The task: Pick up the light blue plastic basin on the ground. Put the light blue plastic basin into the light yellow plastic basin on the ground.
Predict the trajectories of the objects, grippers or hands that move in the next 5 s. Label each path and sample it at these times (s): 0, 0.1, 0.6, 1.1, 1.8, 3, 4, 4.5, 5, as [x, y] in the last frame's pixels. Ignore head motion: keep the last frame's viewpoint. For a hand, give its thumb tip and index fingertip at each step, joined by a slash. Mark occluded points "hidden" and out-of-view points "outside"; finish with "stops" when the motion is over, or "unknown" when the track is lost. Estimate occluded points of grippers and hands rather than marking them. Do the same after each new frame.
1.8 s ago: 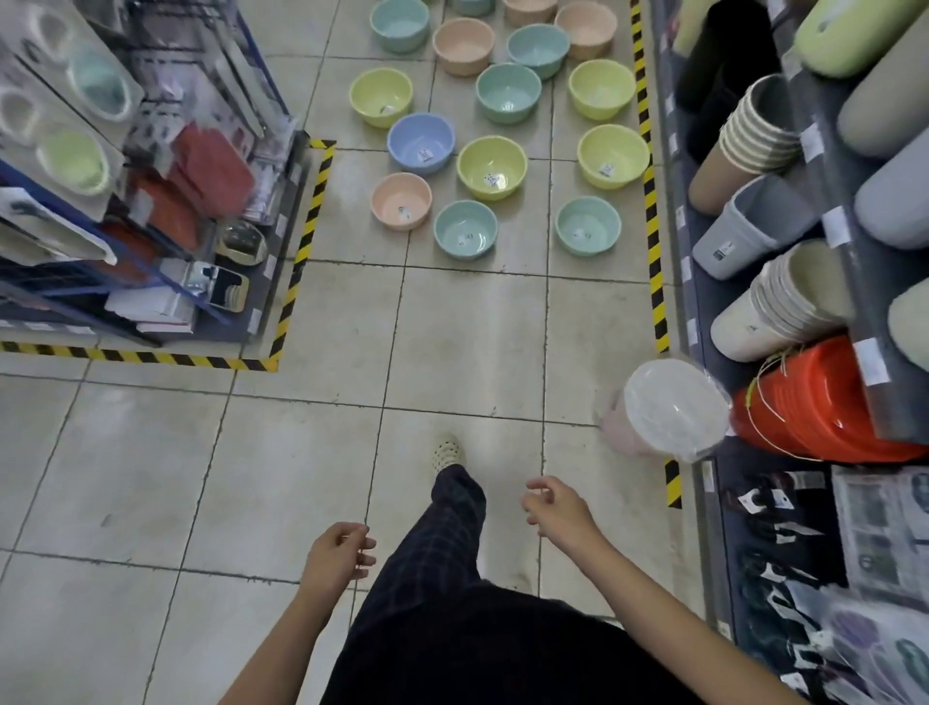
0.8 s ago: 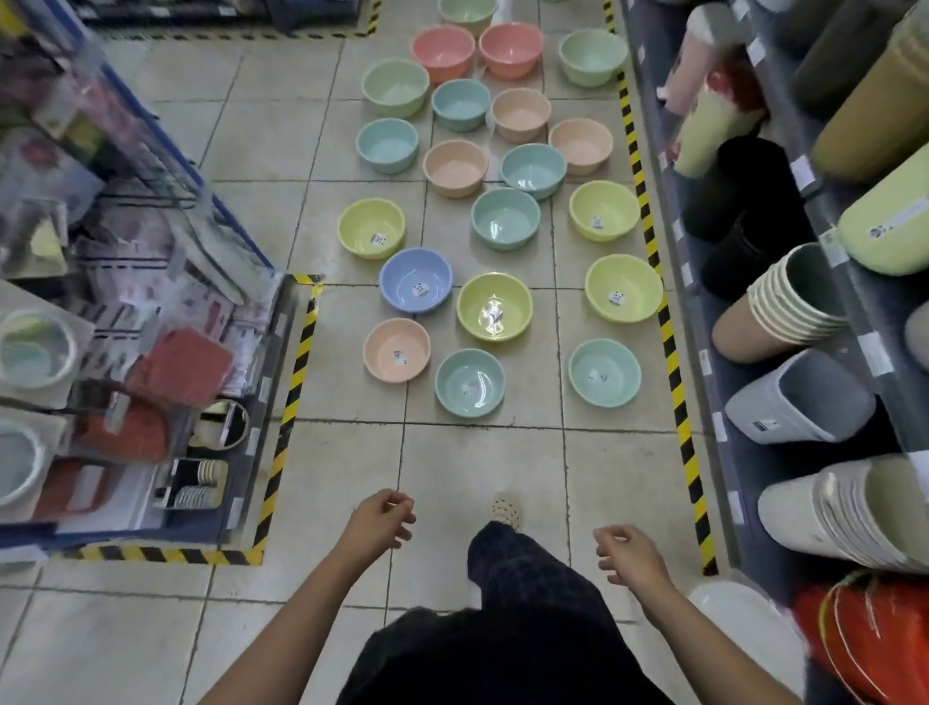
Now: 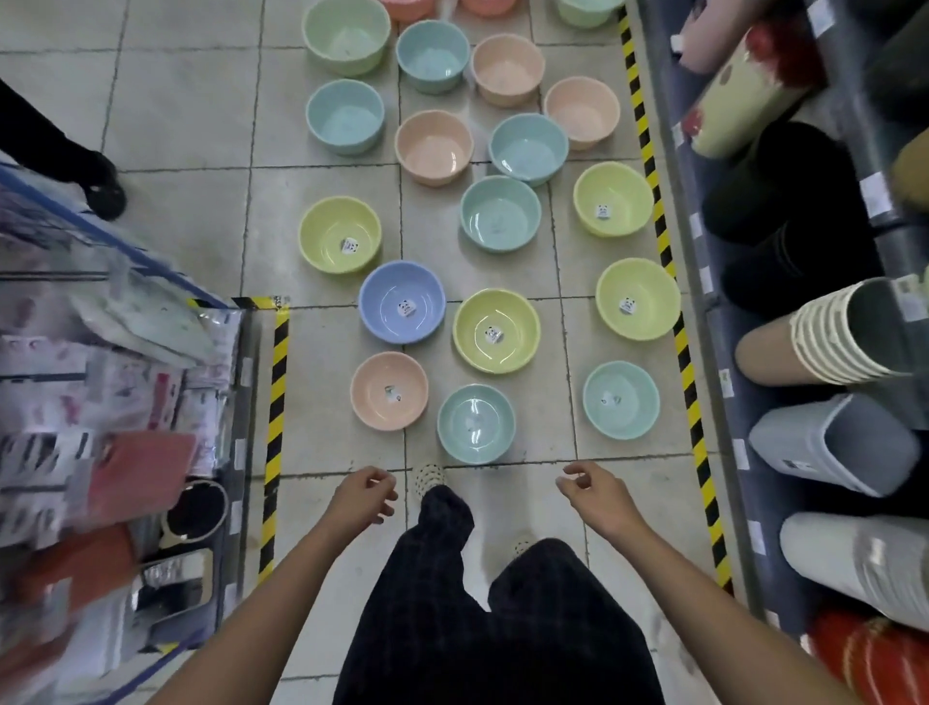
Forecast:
small light blue basin: [476, 423] [476, 423] [476, 423] [476, 423] [512, 415] [620, 398] [448, 378] [386, 391] [392, 390]
left hand: [390, 480]/[392, 487] [394, 449]/[396, 454] [425, 403]/[423, 409] [449, 418]/[431, 411] [478, 402]/[478, 397] [594, 374]/[598, 370] [403, 387]/[393, 382] [348, 413]/[337, 414] [359, 407]/[349, 411]
right hand: [558, 481]/[562, 477] [553, 457]/[557, 455] [510, 415]/[516, 417] [503, 421]/[520, 420] [546, 424]/[549, 428] [647, 420]/[645, 422] [490, 370]/[493, 364] [422, 374]/[422, 368] [425, 377]/[428, 375]

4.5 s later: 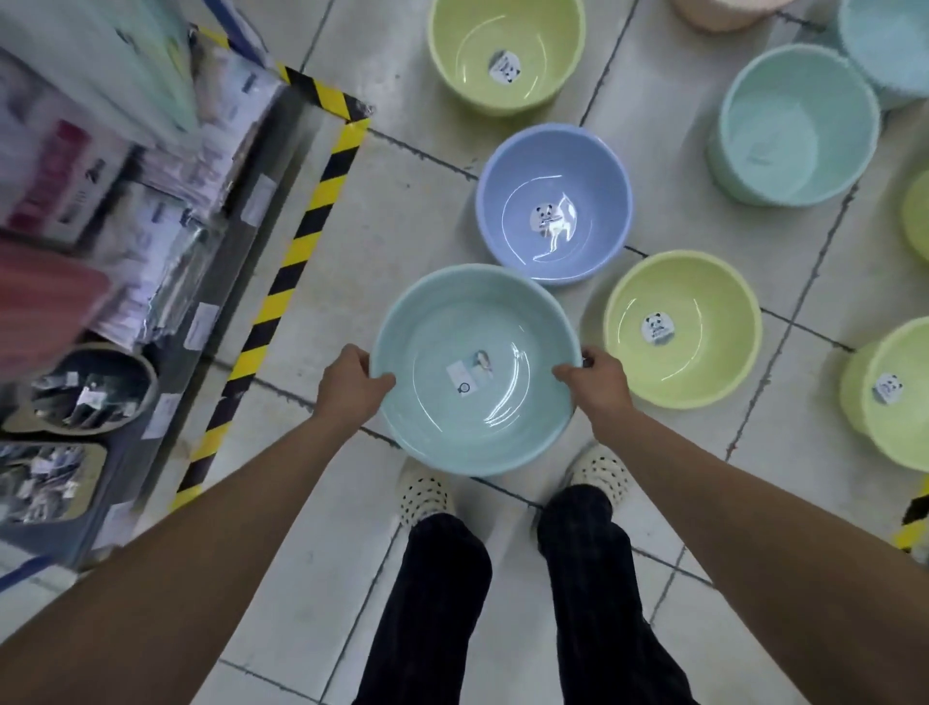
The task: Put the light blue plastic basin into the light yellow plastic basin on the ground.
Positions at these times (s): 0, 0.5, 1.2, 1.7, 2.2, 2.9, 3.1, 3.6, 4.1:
small light blue basin: [476, 369] [476, 347] [480, 359] [636, 325] [784, 315] [717, 324] [721, 324] [724, 329] [718, 332]
left hand: [390, 377]/[370, 368] [409, 354]/[390, 350] [419, 362]/[413, 357] [528, 316]/[519, 316] [669, 294]/[652, 295] [634, 304]/[611, 298] [636, 302]/[627, 282] [637, 304]/[632, 285] [631, 310]/[625, 276]
right hand: [560, 374]/[562, 360] [538, 358]/[543, 355] [532, 370]/[538, 363] [672, 346]/[680, 346] [796, 355]/[793, 360] [729, 369]/[736, 371] [727, 370]/[737, 366] [734, 376]/[746, 373] [724, 372]/[756, 354]

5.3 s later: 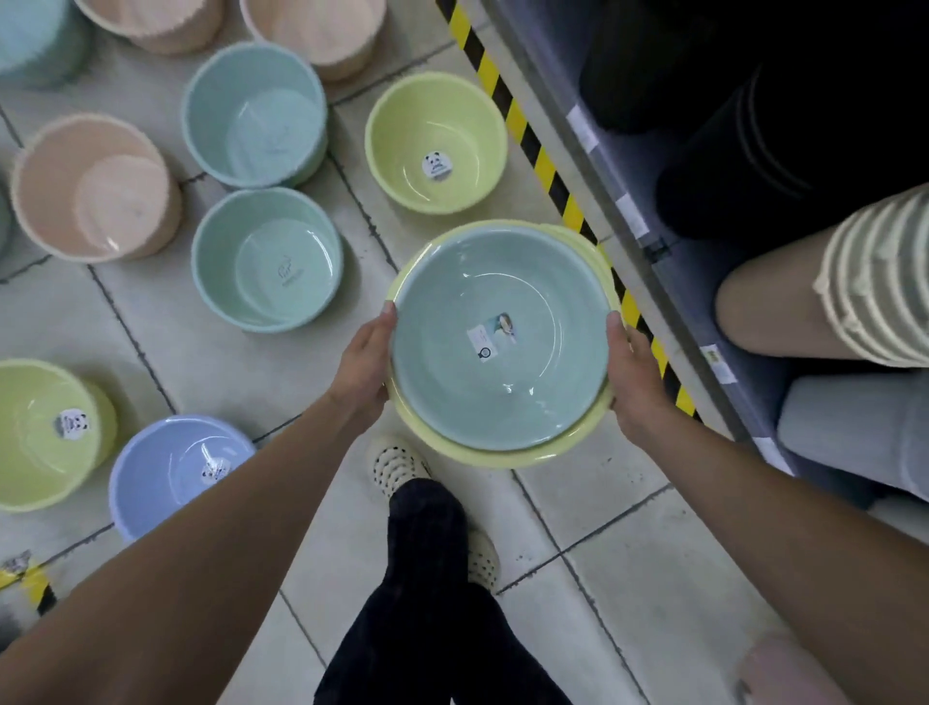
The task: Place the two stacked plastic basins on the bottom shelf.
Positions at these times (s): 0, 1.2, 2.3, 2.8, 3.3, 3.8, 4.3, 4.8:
small light blue basin: [501, 337] [557, 285] [555, 284] [440, 264] [214, 416] [112, 539] [149, 505] [183, 498]
light yellow panda basin: [501, 345] [560, 281] [557, 278] [435, 257] [190, 422] [72, 558] [120, 516] [154, 505]
left hand: [396, 306]/[418, 318] [497, 287]/[479, 274] [496, 295]/[481, 284] [370, 301]/[352, 297] [170, 494]/[150, 497] [91, 620]/[75, 621] [145, 571]/[124, 576] [177, 558]/[158, 560]
right hand: [609, 310]/[600, 321] [612, 291]/[623, 283] [605, 289]/[616, 278] [505, 250]/[513, 222] [268, 352]/[258, 315] [139, 465]/[128, 435] [162, 447]/[160, 421] [192, 443]/[183, 421]

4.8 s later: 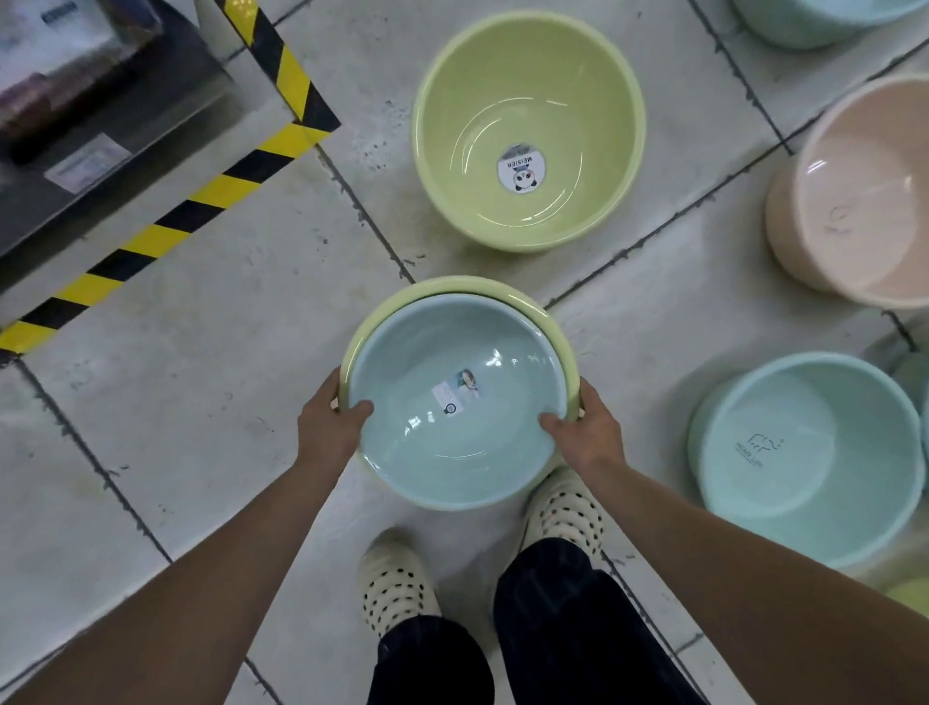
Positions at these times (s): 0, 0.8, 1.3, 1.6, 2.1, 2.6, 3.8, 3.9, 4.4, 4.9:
small light blue basin: [457, 401] [516, 316] [564, 98] [554, 67] [558, 136] [572, 164] outside outside outside outside
light yellow panda basin: [459, 390] [515, 321] [563, 103] [554, 69] [562, 131] [570, 166] outside outside outside outside
left hand: [368, 404]/[361, 370] [377, 291]/[361, 253] [429, 33]/[414, 32] [444, 9]/[435, 11] [476, 83]/[476, 69] [493, 108]/[494, 96] outside outside outside outside
right hand: [546, 413]/[566, 377] [651, 352]/[681, 306] [687, 155]/[699, 172] [641, 140]/[668, 134] [616, 206]/[658, 207] [631, 223]/[648, 234] outside outside outside outside

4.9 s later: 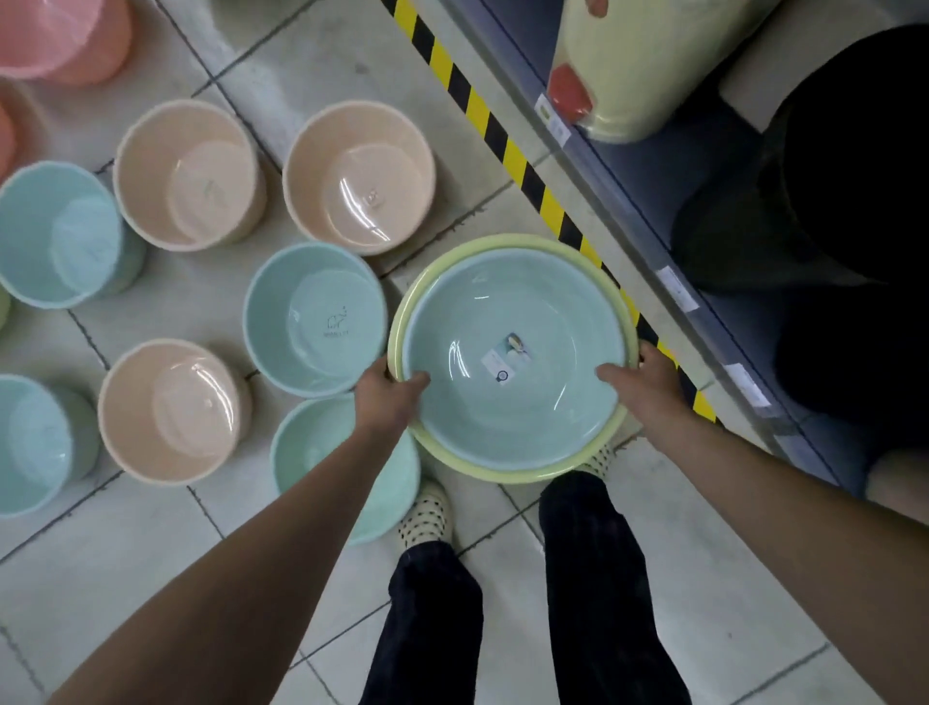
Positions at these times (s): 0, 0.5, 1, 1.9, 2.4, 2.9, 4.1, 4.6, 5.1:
small light blue basin: [514, 359] [514, 322] [511, 328] [446, 332] [304, 445] [325, 497] [344, 491] [275, 514] [198, 417]
light yellow panda basin: [514, 359] [514, 322] [512, 326] [446, 332] [305, 444] [324, 495] [343, 489] [275, 513] [197, 416]
left hand: [423, 377]/[415, 364] [447, 345]/[438, 335] [451, 349]/[440, 340] [378, 369]/[368, 360] [246, 509]/[236, 502] [290, 561]/[279, 554] [315, 546]/[303, 538] [237, 579]/[227, 566] [134, 486]/[119, 467]
right hand: [602, 371]/[609, 355] [584, 324]/[588, 309] [572, 328]/[586, 312] [517, 317]/[526, 298] [368, 400]/[372, 368] [363, 455]/[367, 432] [377, 452]/[374, 417] [314, 470]/[309, 438] [264, 374]/[252, 333]

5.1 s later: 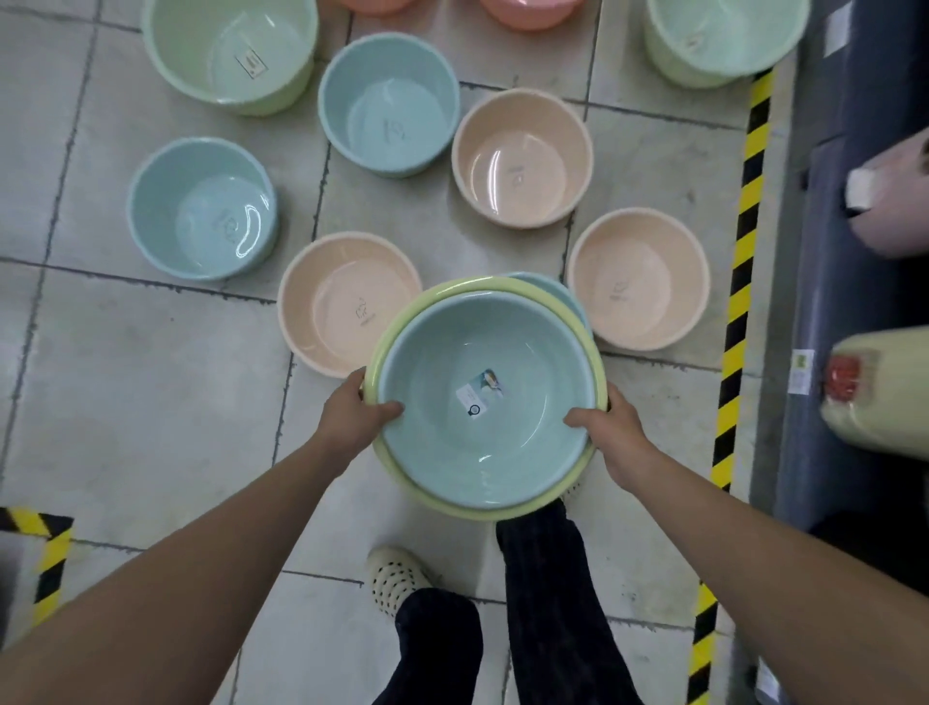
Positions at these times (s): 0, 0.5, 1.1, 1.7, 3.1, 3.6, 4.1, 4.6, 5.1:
small light blue basin: [486, 400] [532, 344] [522, 353] [518, 353] [673, 253] [647, 286] [644, 286] [597, 302] [442, 262]
light yellow panda basin: [486, 398] [531, 341] [522, 351] [518, 351] [672, 255] [646, 286] [642, 288] [597, 303] [442, 263]
left hand: [399, 406]/[383, 372] [460, 342]/[447, 319] [464, 354]/[458, 337] [467, 350]/[459, 333] [610, 227]/[607, 216] [595, 265]/[595, 251] [592, 268]/[596, 257] [537, 288]/[530, 281] [367, 281]/[364, 274]
right hand: [566, 419]/[578, 381] [594, 368]/[605, 346] [570, 375]/[582, 349] [566, 368]/[578, 346] [723, 282]/[730, 275] [681, 319]/[706, 306] [678, 321]/[687, 316] [647, 339]/[658, 325] [516, 279]/[522, 259]

